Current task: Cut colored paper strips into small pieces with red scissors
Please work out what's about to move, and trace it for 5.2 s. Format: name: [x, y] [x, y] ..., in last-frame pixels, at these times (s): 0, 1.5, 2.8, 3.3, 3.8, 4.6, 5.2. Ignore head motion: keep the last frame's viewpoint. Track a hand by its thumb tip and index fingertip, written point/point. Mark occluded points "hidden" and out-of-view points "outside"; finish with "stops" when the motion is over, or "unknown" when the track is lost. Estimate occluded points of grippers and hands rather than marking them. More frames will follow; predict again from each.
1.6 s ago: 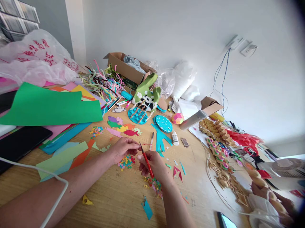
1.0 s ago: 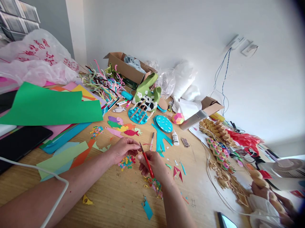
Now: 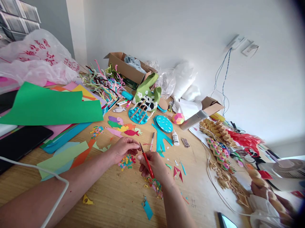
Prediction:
red scissors: [147, 162] [147, 162] [153, 155] [149, 155] [149, 155] [151, 159] [169, 154]
small red paper piece: [139, 148] [139, 147] [134, 160] hidden hidden hidden hidden
left hand: [141, 147]/[140, 148] [140, 147]/[140, 148] [133, 151]/[131, 155] [136, 142]/[133, 146] [136, 140]/[134, 143] [145, 152]/[142, 154] [135, 164]/[140, 167]
right hand: [135, 156]/[139, 164] [135, 157]/[141, 165] [154, 152]/[153, 151] [153, 155]/[149, 155] [153, 154]/[149, 154] [144, 155]/[146, 155] [156, 148]/[160, 148]

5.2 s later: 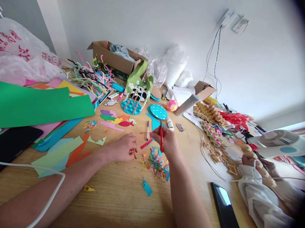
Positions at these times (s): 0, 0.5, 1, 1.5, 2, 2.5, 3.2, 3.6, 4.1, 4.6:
red scissors: [162, 137] [173, 135] [155, 141] [149, 143] [145, 144] [141, 148] [135, 151] [137, 150] stops
thin pink paper strip: hidden hidden hidden [138, 140] [136, 141] [127, 134] [123, 129] [127, 132] [127, 134] [128, 135]
left hand: [131, 151]/[137, 154] [142, 163]/[139, 167] [139, 137]/[139, 140] [140, 141]/[137, 142] [137, 143]/[134, 144] [127, 133]/[125, 131] [122, 128]/[120, 127] [125, 132]/[123, 132] [127, 133]/[125, 132] [128, 134]/[125, 134]
right hand: [149, 134]/[153, 134] [159, 130]/[164, 131] [143, 139]/[147, 138] [136, 142]/[140, 141] [132, 143]/[137, 143] [129, 142]/[135, 149] [125, 146]/[132, 153] stops

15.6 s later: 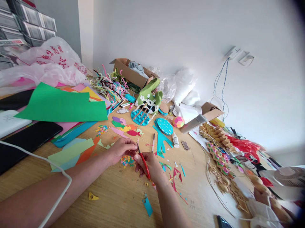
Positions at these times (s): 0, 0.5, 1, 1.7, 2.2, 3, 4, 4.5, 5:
red scissors: [144, 163] [144, 163] [144, 163] [144, 162] [144, 163] [148, 159] [157, 155] [151, 157] [149, 157]
thin pink paper strip: [137, 148] [137, 148] [137, 148] [137, 147] [137, 147] [139, 147] [139, 147] [138, 154] [139, 147]
left hand: [139, 148]/[137, 148] [139, 148]/[137, 149] [139, 147]/[137, 148] [138, 147]/[136, 148] [137, 147]/[136, 147] [139, 146]/[137, 146] [135, 146]/[133, 151] [141, 157]/[138, 157] [140, 146]/[141, 145]
right hand: [133, 156]/[135, 166] [133, 156]/[134, 165] [132, 156]/[136, 165] [132, 157]/[137, 166] [132, 158]/[138, 166] [136, 152]/[141, 158] [145, 146]/[149, 148] [140, 152]/[144, 152] [138, 152]/[143, 151]

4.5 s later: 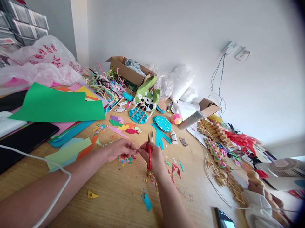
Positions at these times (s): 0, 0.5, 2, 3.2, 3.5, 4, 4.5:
red scissors: [149, 154] [147, 154] [151, 153] [141, 159] stops
thin pink paper strip: [136, 151] [137, 145] [141, 150] [135, 142] stops
left hand: [139, 154]/[136, 154] [138, 143]/[139, 143] [141, 150]/[139, 151] [135, 142]/[134, 141] [135, 142]/[134, 142] [136, 143]/[134, 144] [137, 144]/[135, 145]
right hand: [137, 149]/[142, 150] [136, 149]/[140, 148] [141, 145]/[144, 148] [130, 152]/[134, 159] [130, 152]/[133, 160] [130, 152]/[132, 158] [128, 155]/[132, 159]

